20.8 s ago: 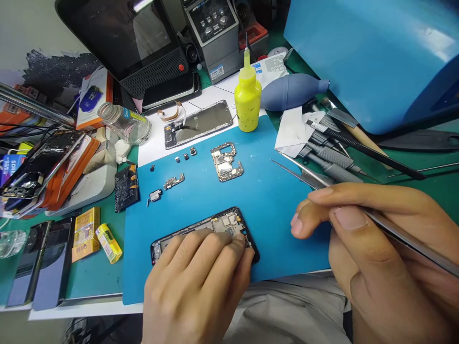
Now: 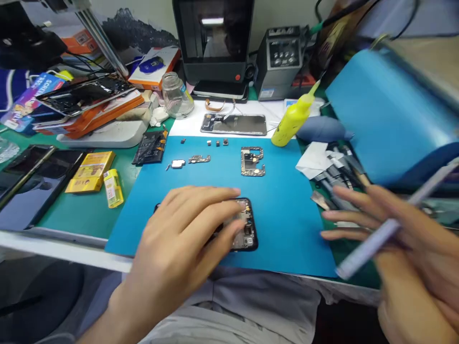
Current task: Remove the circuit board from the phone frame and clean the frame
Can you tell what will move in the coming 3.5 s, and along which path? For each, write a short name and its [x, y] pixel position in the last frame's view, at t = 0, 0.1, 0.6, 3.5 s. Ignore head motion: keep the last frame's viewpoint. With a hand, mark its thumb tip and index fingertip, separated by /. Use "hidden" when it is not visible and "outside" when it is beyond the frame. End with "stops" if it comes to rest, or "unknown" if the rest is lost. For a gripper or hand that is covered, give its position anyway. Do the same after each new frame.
metal tweezers: [391, 226] [363, 241] [340, 222] [340, 222]
left hand: [236, 223]/[247, 213] [231, 236]/[249, 229] [232, 250]/[252, 218] [232, 244]/[249, 213]
right hand: [362, 225]/[353, 190] [354, 224]/[330, 194] [367, 177]/[350, 160] unknown

